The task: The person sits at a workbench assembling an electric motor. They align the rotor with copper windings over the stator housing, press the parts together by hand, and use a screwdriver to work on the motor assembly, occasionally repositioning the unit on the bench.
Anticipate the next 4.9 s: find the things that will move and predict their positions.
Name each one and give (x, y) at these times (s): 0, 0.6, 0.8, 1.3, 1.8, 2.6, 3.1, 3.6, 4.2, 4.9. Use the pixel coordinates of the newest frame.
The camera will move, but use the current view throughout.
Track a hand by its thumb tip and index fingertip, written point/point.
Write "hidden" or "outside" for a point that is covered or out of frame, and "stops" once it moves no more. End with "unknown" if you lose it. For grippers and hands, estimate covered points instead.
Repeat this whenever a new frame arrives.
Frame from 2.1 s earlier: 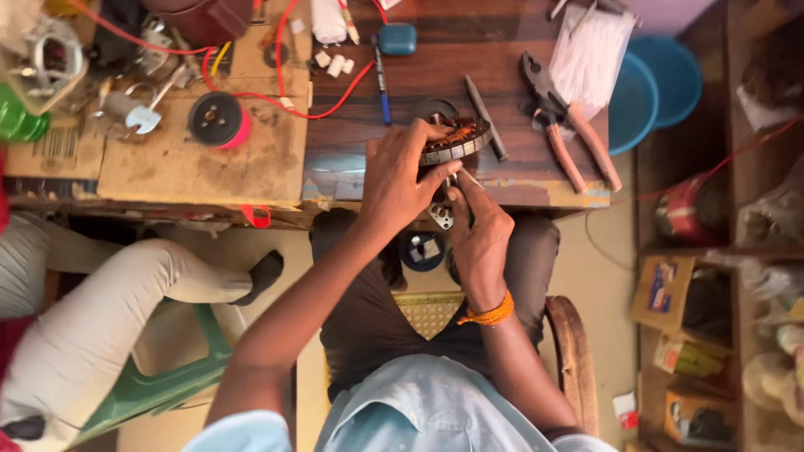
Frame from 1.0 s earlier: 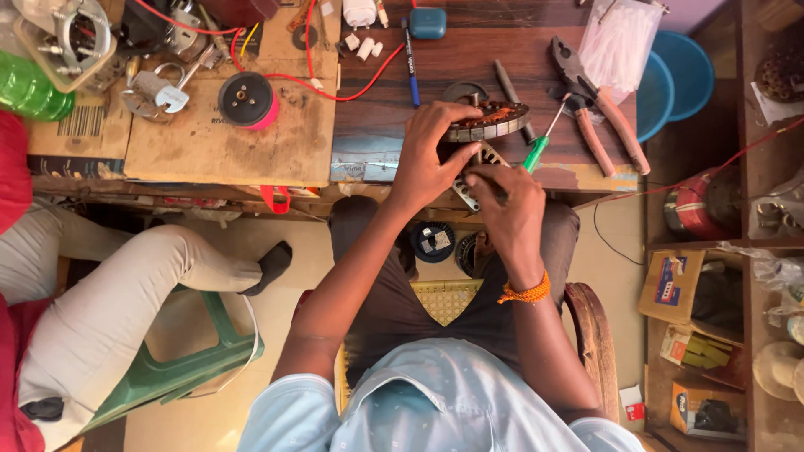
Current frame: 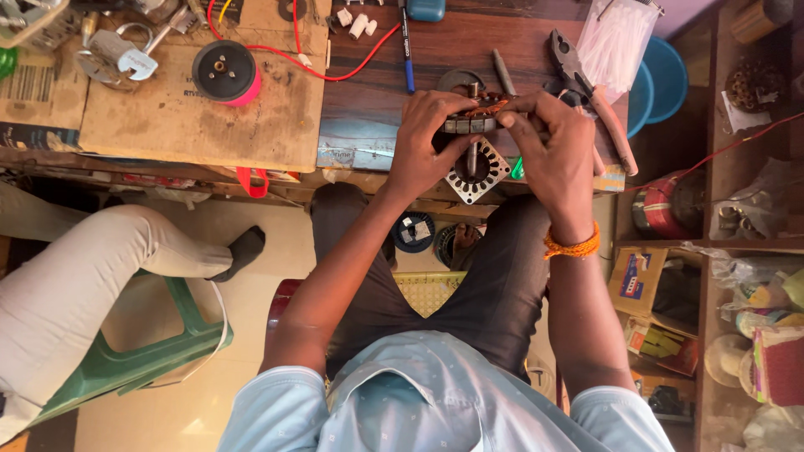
round rotor with copper windings and shaft: (475, 118) (479, 117) (481, 115) (485, 110) (489, 110) (487, 112) (480, 114) (487, 101) (480, 106) (482, 110)
left hand: (477, 136)/(471, 103) (480, 136)/(473, 101) (481, 136)/(473, 98) (483, 134)/(473, 98) (499, 87)/(506, 79) (495, 131)/(482, 93) (486, 136)/(479, 97) (509, 121)/(493, 49) (474, 101)/(483, 89) (469, 117)/(472, 97)
right hand: (508, 116)/(509, 111) (520, 102)/(521, 93) (514, 88)/(515, 83) (516, 62)/(521, 62) (512, 52)/(520, 49) (508, 160)/(510, 151) (513, 108)/(516, 105) (514, 54)/(518, 51) (499, 112)/(509, 106) (481, 147)/(481, 142)

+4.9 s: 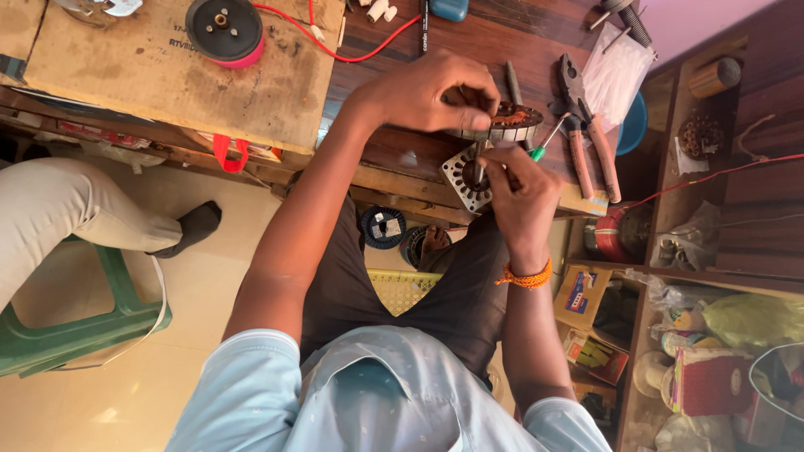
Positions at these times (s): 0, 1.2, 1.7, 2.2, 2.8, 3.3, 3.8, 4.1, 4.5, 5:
round rotor with copper windings and shaft: (495, 123) (491, 110) (489, 107) (486, 111) (440, 95) (418, 75) (421, 80) (476, 115) (492, 109) (493, 106)
square slotted metal stator: (472, 177) (459, 166) (468, 163) (439, 171) (446, 159) (430, 160) (425, 154) (459, 176) (472, 160) (472, 160)
left hand: (482, 128)/(486, 109) (477, 154)/(476, 75) (472, 198)/(460, 117) (457, 129)/(495, 64) (422, 107)/(441, 42) (416, 92)/(435, 58) (429, 88)/(432, 59) (470, 133)/(476, 102) (482, 123)/(490, 93) (482, 122)/(489, 87)
right hand: (487, 159)/(487, 154) (490, 143)/(490, 142) (484, 145)/(490, 143) (455, 165)/(454, 162) (441, 155)/(446, 147) (433, 149)/(433, 136) (430, 151)/(436, 129) (480, 167)/(479, 158) (523, 142)/(530, 135) (527, 91)/(533, 92)

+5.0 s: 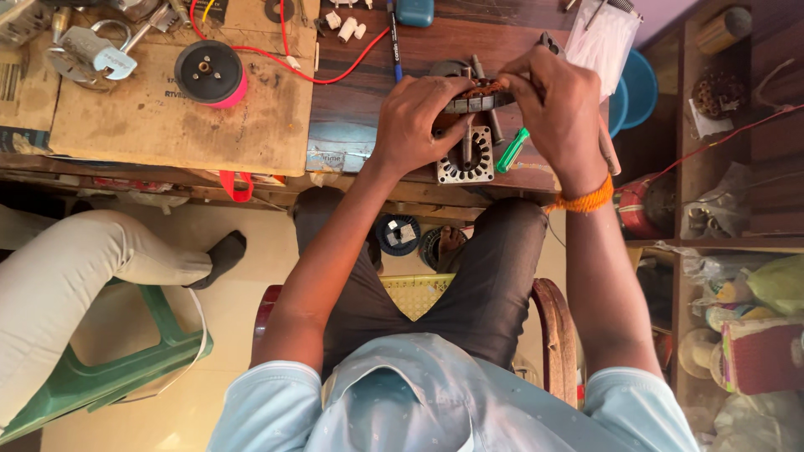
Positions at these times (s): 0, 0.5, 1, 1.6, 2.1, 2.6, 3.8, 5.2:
left hand: (468, 116)/(467, 80) (492, 72)/(481, 46) (462, 87)/(470, 77) (487, 117)/(476, 79) (481, 114)/(471, 82) (491, 74)/(476, 60) (485, 121)/(485, 74) (473, 116)/(478, 80)
right hand: (507, 77)/(513, 77) (488, 46)/(502, 39) (478, 122)/(482, 114) (501, 142)/(497, 136) (519, 91)/(523, 88) (494, 43)/(504, 39) (503, 156)/(505, 154) (492, 163)/(501, 161)

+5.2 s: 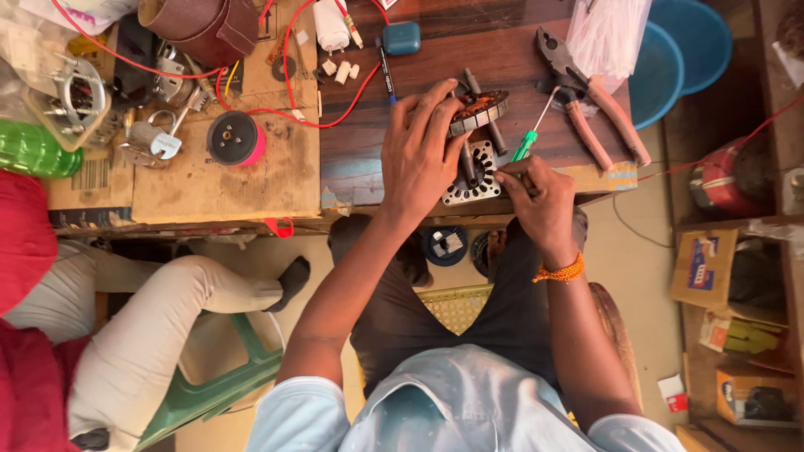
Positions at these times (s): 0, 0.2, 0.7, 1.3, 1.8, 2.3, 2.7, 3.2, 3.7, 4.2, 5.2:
round rotor with copper windings and shaft: (470, 116) (472, 114) (469, 114) (464, 115) (457, 121) (465, 117) (455, 119) (472, 117) (438, 115) (430, 108) (475, 121)
left hand: (464, 134)/(456, 101) (462, 137)/(457, 100) (465, 132)/(455, 102) (459, 136)/(451, 102) (454, 137)/(446, 108) (471, 101)/(453, 71) (451, 105)/(458, 98) (451, 122)/(450, 105) (418, 119)/(418, 110) (412, 107)/(411, 103) (474, 141)/(462, 112)
right hand: (500, 174)/(509, 171) (497, 173)/(507, 171) (494, 170)/(504, 169) (504, 175)/(508, 169) (489, 109)/(493, 110) (467, 39)/(480, 39) (474, 108)/(484, 104) (465, 170)/(466, 168) (444, 180)/(445, 168) (441, 167)/(441, 147) (524, 180)/(517, 170)

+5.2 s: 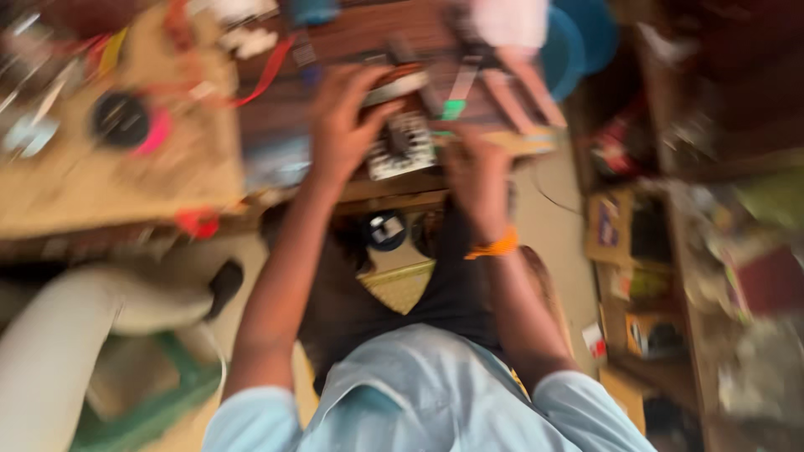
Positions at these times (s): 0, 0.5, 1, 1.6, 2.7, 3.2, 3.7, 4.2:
round rotor with copper windings and shaft: (393, 85) (389, 82) (383, 79) (371, 84) (381, 77) (380, 76) (381, 75) (416, 60)
left hand: (394, 108)/(378, 75) (395, 100)/(375, 70) (397, 97)/(372, 66) (371, 64)/(379, 59) (396, 96)/(372, 56) (393, 90)/(366, 55) (395, 95)/(363, 61) (411, 30)/(405, 24)
right hand: (447, 147)/(440, 137) (438, 81)/(437, 78) (390, 19)/(396, 14) (385, 73)/(393, 61) (419, 54)/(422, 50) (401, 44)/(408, 42) (391, 11)/(394, 7) (420, 5)/outside

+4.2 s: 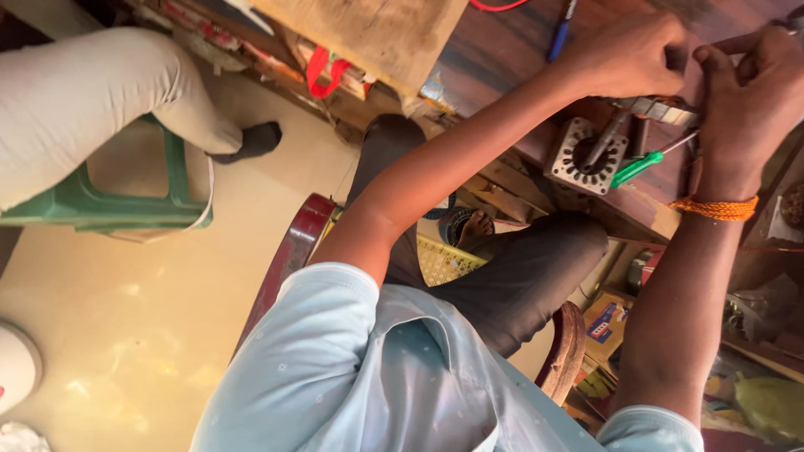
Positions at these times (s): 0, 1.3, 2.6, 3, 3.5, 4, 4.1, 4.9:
round rotor with copper windings and shaft: (653, 109) (651, 114) (648, 109) (645, 111) (647, 109) (647, 113) (641, 113) (631, 104)
left hand: (680, 84)/(672, 72) (634, 135)/(651, 90) (629, 132)/(647, 83) (628, 131)/(645, 82) (630, 132)/(646, 80) (677, 95)/(657, 74) (671, 93)/(659, 78) (643, 98)/(649, 86)
right hand: (703, 67)/(721, 63) (675, 169)/(682, 166) (703, 113)/(712, 113) (695, 110)/(702, 112) (702, 82)/(707, 84) (699, 48)/(714, 54) (706, 49)/(720, 55) (632, 131)/(644, 126)

